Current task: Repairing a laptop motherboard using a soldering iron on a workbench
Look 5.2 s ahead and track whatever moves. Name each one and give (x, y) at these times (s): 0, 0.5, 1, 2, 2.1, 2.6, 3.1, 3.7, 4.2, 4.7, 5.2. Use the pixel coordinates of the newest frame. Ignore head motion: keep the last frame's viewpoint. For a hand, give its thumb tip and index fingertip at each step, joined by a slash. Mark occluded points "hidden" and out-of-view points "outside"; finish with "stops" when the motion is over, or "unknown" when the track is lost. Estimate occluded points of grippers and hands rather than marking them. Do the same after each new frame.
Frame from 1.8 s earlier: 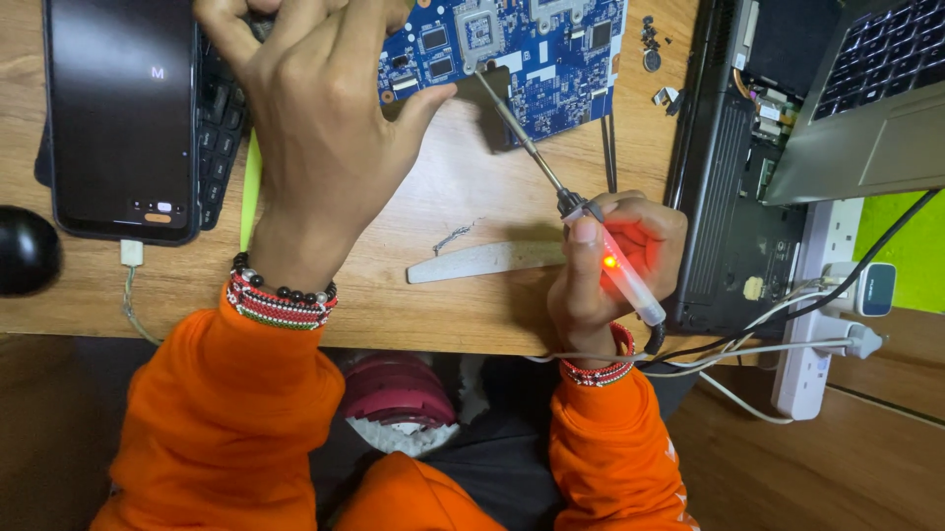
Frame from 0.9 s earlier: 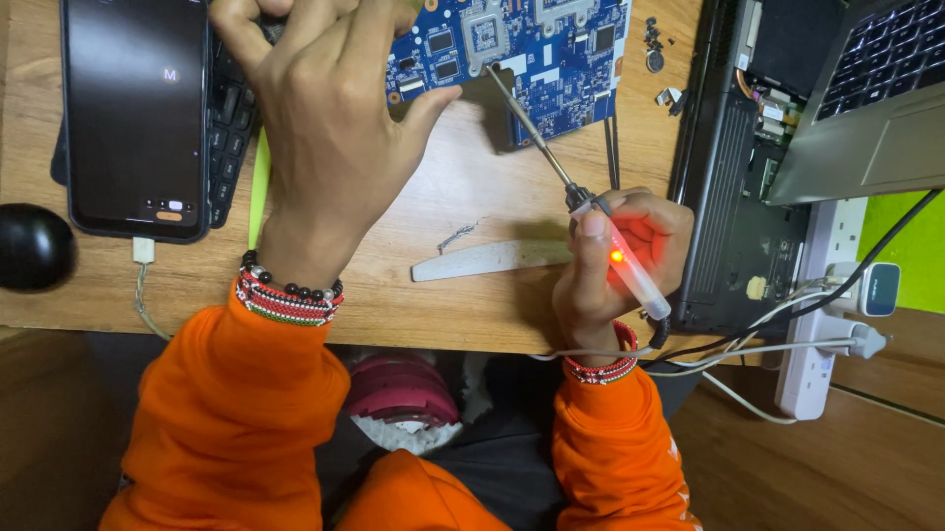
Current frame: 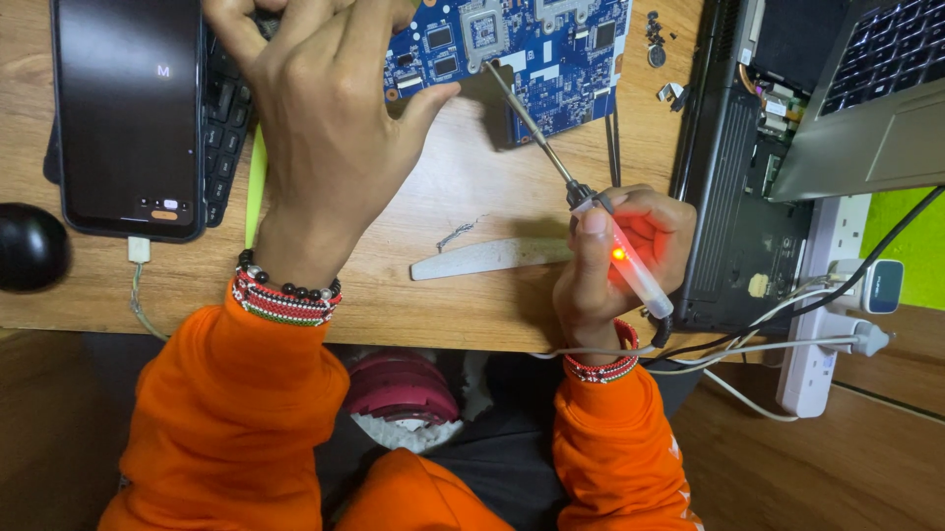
blue laptop motherboard with heatsink: (509, 30) (508, 28) (507, 29) (509, 35) (509, 34) (507, 35) (507, 26) outside outside (572, 85) (570, 84)
soldering iron with red light: (583, 201) (584, 202) (584, 204) (584, 199) (583, 199) (579, 200) (586, 205) (608, 208) (689, 190) (698, 171) (669, 200)
left hand: (466, 95)/(408, 19) (466, 93)/(403, 20) (467, 92)/(400, 17) (462, 96)/(398, 19) (463, 95)/(403, 20) (458, 97)/(394, 25) (458, 87)/(377, 13) outside (475, 105)/outside (485, 134)/(487, 39) (484, 121)/(483, 41)
right hand: (599, 211)/(618, 212) (602, 213)/(621, 214) (603, 214)/(620, 215) (602, 212)/(621, 209) (603, 209)/(622, 208) (598, 209)/(618, 210) (605, 213)/(619, 216) (622, 215)/(631, 225) (703, 197)/(716, 201) (669, 197)/(716, 198) (679, 223)/(697, 212)

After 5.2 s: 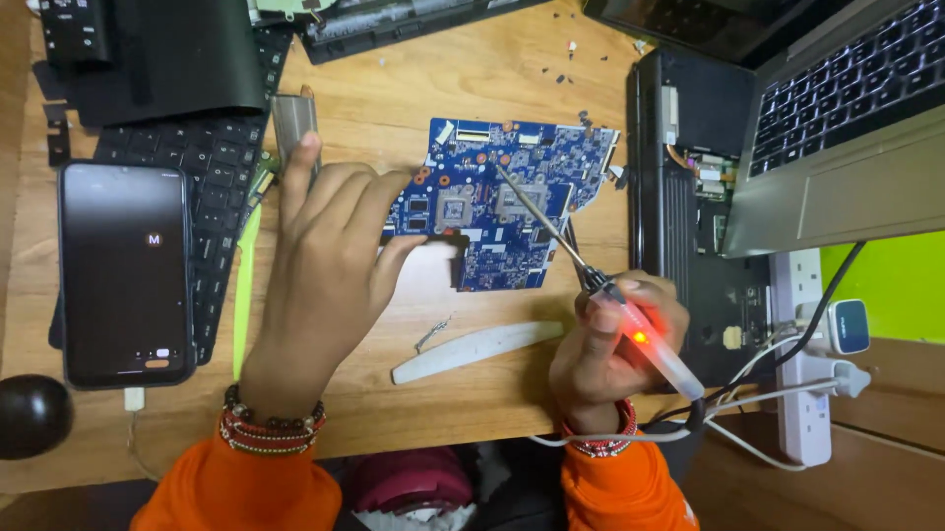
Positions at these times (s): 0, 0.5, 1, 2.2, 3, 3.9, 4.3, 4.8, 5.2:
soldering iron with red light: (600, 286) (596, 278) stops
left hand: (427, 237)/(412, 179) (425, 224)/(408, 181) stops

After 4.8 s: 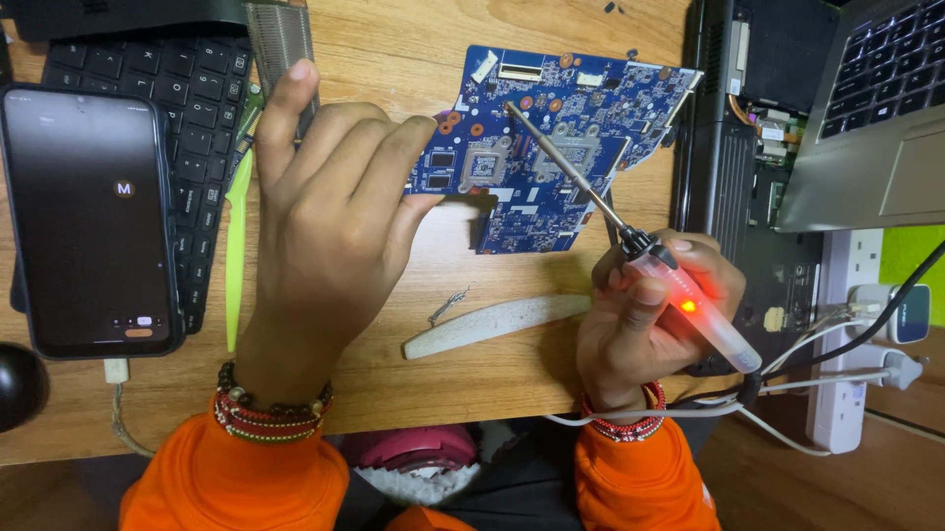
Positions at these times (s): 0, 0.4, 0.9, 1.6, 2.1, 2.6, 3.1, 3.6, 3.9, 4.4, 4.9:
right hand: (655, 285)/(683, 258) (661, 292)/(685, 266) (644, 292)/(672, 265) (642, 297)/(672, 264) (642, 292)/(673, 263) (642, 291)/(669, 262) (641, 291)/(670, 262) (638, 291)/(670, 260) (639, 290)/(669, 261) (650, 298)/(687, 276) (637, 295)/(670, 264)

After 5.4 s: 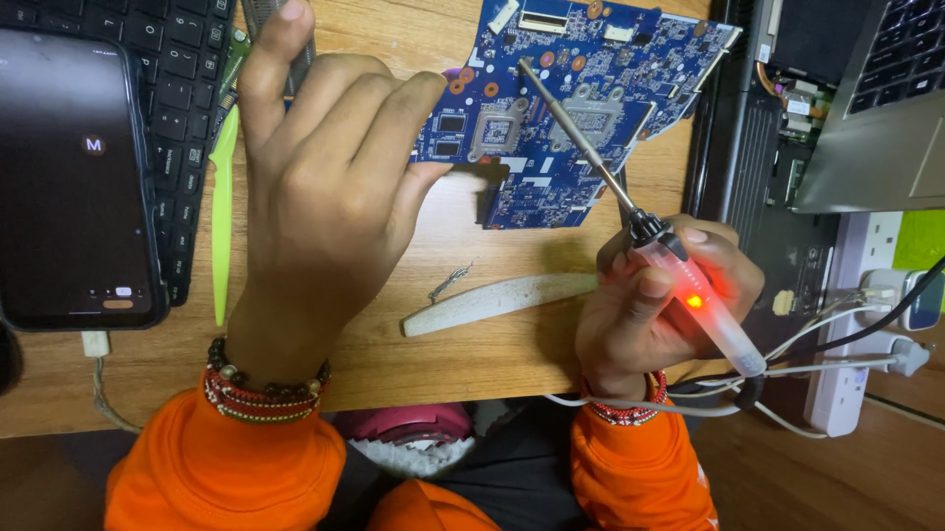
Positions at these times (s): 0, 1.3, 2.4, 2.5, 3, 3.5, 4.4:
blue laptop motherboard with heatsink: (546, 115) (545, 114) (543, 115) (542, 116) (538, 108) (528, 98) (537, 94)
soldering iron with red light: (648, 233) (648, 230) (653, 250) (651, 250) (636, 255) (612, 255) (593, 257)
left hand: (465, 133)/(434, 85) (462, 134)/(434, 85) (450, 142)/(430, 86) (447, 140)/(430, 86) (457, 145)/(419, 93) (447, 127)/(411, 77) (441, 107)/(419, 81)
right hand: (660, 280)/(697, 247) (658, 275)/(694, 243) (658, 295)/(699, 265) (658, 298)/(697, 265) (637, 295)/(682, 283) (605, 283)/(651, 288) (594, 291)/(611, 286)

